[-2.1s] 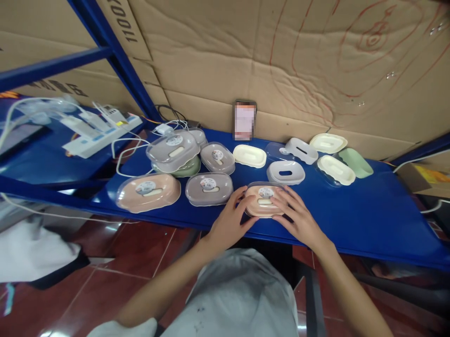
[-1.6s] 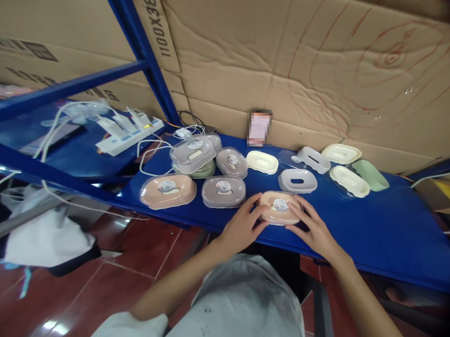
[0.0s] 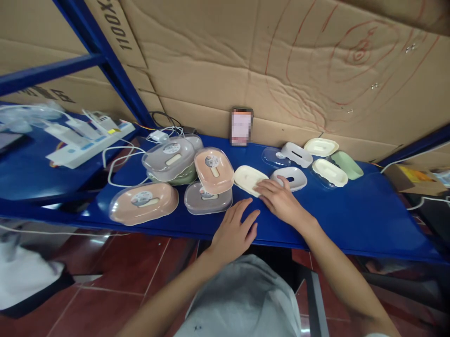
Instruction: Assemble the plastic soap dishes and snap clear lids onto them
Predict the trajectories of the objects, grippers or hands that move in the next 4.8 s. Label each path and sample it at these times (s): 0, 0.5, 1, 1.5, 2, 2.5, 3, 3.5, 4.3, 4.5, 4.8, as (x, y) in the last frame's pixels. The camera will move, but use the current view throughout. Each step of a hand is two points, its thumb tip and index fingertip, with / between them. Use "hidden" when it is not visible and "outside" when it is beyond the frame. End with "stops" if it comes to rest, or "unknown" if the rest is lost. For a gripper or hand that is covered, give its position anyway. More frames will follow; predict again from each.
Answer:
cream soap dish base: (251, 181) (257, 212) (264, 211) (262, 206) (263, 206) (264, 207) hidden hidden hidden hidden hidden
lavender soap dish tray: (290, 178) (287, 198) (265, 207) (264, 205) (264, 206) (264, 206) (263, 204) (267, 156) stops
clear lid with sticker: (275, 155) (275, 155) (275, 155) (275, 155) (277, 171) (266, 201) (265, 201) (267, 153) stops
lavender soap dish tray: (297, 154) (297, 154) (297, 154) (297, 154) (297, 154) (297, 154) (297, 154) (301, 156) (276, 185) (269, 178) (267, 173)
left hand: (253, 222)/(259, 212) (253, 224)/(263, 214) (258, 228)/(263, 214) (255, 222)/(259, 209) (254, 221)/(258, 210) (252, 220)/(249, 193) (251, 219)/(251, 195) (250, 220)/(256, 207) (256, 226)/(264, 204) (255, 225)/(262, 203) (254, 223)/(260, 201)
right hand: (262, 195)/(253, 189) (290, 216)/(285, 205) (276, 229)/(261, 220) (283, 191)/(274, 179) (280, 182)/(279, 171) (279, 216)/(272, 199) (272, 220)/(263, 204) (294, 173)/(291, 165) (277, 207)/(272, 188) (261, 207)/(258, 186) (258, 193)/(260, 175)

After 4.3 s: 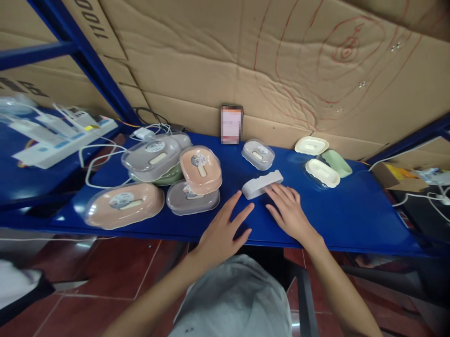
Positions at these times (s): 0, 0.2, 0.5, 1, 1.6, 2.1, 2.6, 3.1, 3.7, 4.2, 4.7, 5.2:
lavender soap dish tray: (262, 184) (255, 177) (255, 172) (256, 201) (255, 203) (252, 207) (251, 210) (253, 212) (253, 206) (253, 210) (257, 209) (259, 214)
cream soap dish base: (323, 172) (323, 172) (323, 172) (323, 172) (285, 196) (250, 224) (251, 213) (251, 215) (252, 207) hidden hidden hidden
clear lid with sticker: hidden hidden hidden hidden (316, 174) (316, 174) (316, 174) (316, 174) (291, 181) (254, 207) (258, 206) (259, 211)
left hand: (246, 227)/(253, 204) (245, 226)/(251, 202) (243, 223)/(249, 201) (245, 225)/(252, 213) (241, 219)/(243, 212) (247, 231)/(249, 217) (246, 228)/(245, 222) (248, 232)/(250, 224) (241, 222)/(245, 208) (242, 224)/(243, 200) (242, 223)/(245, 200) (243, 224)/(245, 203)
right hand: (267, 206)/(262, 187) (251, 207)/(248, 185) (248, 192)/(251, 174) (262, 192)/(258, 193) (284, 218)/(276, 211) (264, 227)/(255, 212) (264, 229)/(253, 217) (264, 234)/(252, 224) (300, 194)/(298, 182) (265, 228)/(258, 213) (270, 228)/(261, 213) (273, 230)/(259, 221)

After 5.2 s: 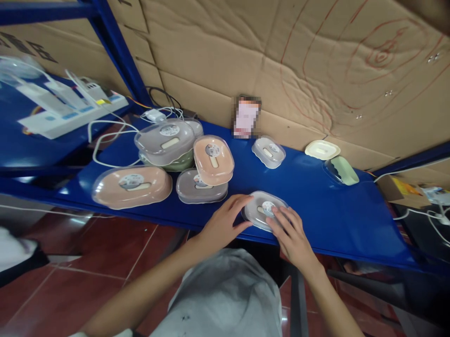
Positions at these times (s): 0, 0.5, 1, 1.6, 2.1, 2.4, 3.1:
lavender soap dish tray: (266, 212) (301, 195) (298, 166) stops
clear lid with sticker: (267, 209) (301, 192) (299, 163) stops
green soap dish tray: (343, 169) (343, 169) (346, 167) (318, 201) (257, 201) (256, 198) (258, 201)
cream soap dish base: (322, 150) (322, 150) (322, 150) (322, 150) (321, 150) (319, 149) (286, 210)
left hand: (250, 219)/(255, 199) (248, 220)/(255, 202) (247, 219)/(253, 211) (251, 225)/(261, 209) (249, 221)/(259, 212) (248, 216)/(256, 201) (250, 218)/(253, 211)
right hand: (277, 229)/(267, 219) (302, 211)/(304, 195) (328, 171)/(336, 162) (315, 215)/(313, 204) (321, 159)/(330, 146) (324, 159)/(335, 145) (282, 225)/(278, 214)

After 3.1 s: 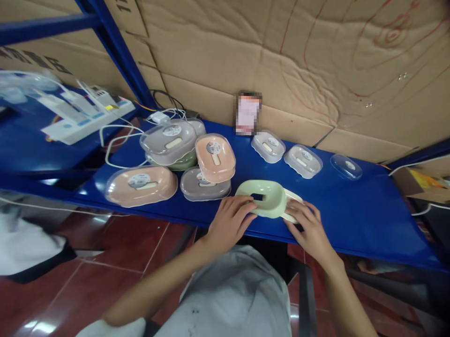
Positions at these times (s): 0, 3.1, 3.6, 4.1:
green soap dish tray: (261, 198) (274, 188) stops
clear lid with sticker: (346, 167) (286, 189) (276, 202) (270, 214)
right hand: (287, 222)/(283, 211) (288, 202)/(292, 180) (276, 212)/(280, 188) (276, 214)/(275, 194)

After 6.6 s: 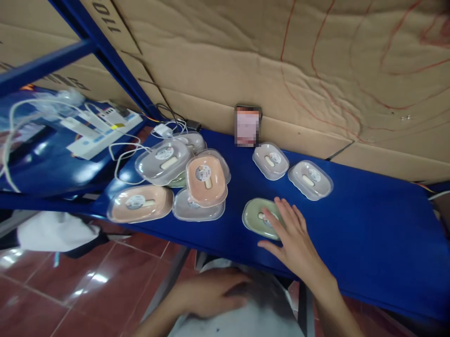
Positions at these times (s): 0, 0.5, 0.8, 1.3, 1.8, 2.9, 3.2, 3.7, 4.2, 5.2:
small peach soap dish tray: (207, 181) (207, 181) (207, 181) (207, 181) (207, 181) (207, 181) (207, 181) (207, 181) (208, 179) (300, 173)
clear lid with sticker: (205, 176) (205, 176) (205, 176) (205, 176) (205, 176) (205, 176) (205, 176) (205, 176) (205, 174) (300, 169)
lavender soap dish tray: (271, 162) (271, 162) (271, 162) (271, 162) (271, 162) (271, 162) (271, 162) (269, 161) (306, 150) (302, 154)
clear lid with sticker: (272, 159) (272, 159) (272, 159) (272, 159) (272, 159) (272, 159) (273, 158) (300, 154) hidden hidden
lavender soap dish tray: (310, 181) (310, 181) (310, 181) (310, 181) (309, 176) (315, 165) (322, 166) (322, 166) hidden hidden
clear lid with sticker: (312, 177) (312, 177) (312, 177) (329, 176) (356, 172) stops
green soap dish tray: (263, 218) (277, 228) (281, 227) (294, 203) (287, 200) (278, 196) (292, 205) (287, 205) (294, 203) (294, 203)
cream soap dish base: hidden (281, 225) (308, 219) stops
clear lid with sticker: (266, 217) (294, 226) (344, 205) (351, 203) stops
right hand: (264, 241)/(263, 213) (291, 243)/(297, 216) (336, 214)/(353, 199) (326, 190)/(329, 174) (310, 196)/(306, 181) (291, 179)/(291, 164) (277, 166)/(277, 151) (266, 173)/(265, 166) (307, 161)/(302, 155) (308, 182)/(301, 157)

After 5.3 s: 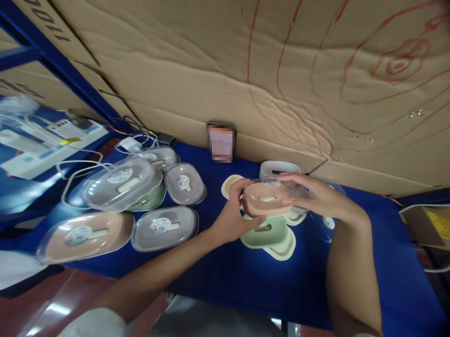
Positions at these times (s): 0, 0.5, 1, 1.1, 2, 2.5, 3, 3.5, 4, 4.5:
small peach soap dish tray: (267, 199) (263, 193) (267, 197) (268, 197) (275, 221) stops
clear lid with sticker: (271, 190) (293, 178) (293, 178) (293, 178) (293, 178) (293, 178) (293, 178) hidden hidden hidden
cream soap dish base: (267, 200) (266, 194) (272, 212) (273, 213) (271, 224) stops
gray soap dish tray: (165, 228) (165, 228) (165, 228) (165, 228) (193, 242) (213, 233) (207, 234) (258, 185) (293, 175) (293, 175)
clear lid with sticker: (162, 226) (162, 226) (162, 226) (162, 226) (193, 235) (247, 173) (246, 168) stops
cream soap dish base: hidden hidden hidden hidden hidden (214, 231) (211, 230) (235, 223) (240, 203) (284, 166)
gray lidded soap dish: (185, 183) (185, 183) (185, 183) (185, 183) (185, 183) (185, 183) (185, 183) (185, 183) (185, 183) (202, 206)
left hand: (265, 219)/(251, 184) (260, 214)/(252, 195) (263, 219)/(253, 183) (263, 220)/(255, 184) (199, 256)/(186, 220) (214, 249)/(207, 216) (219, 255)/(185, 210) (238, 240)/(217, 206) (207, 217)/(211, 194) (209, 222)/(196, 218)
right hand: (284, 199)/(276, 181) (273, 207)/(263, 185) unknown

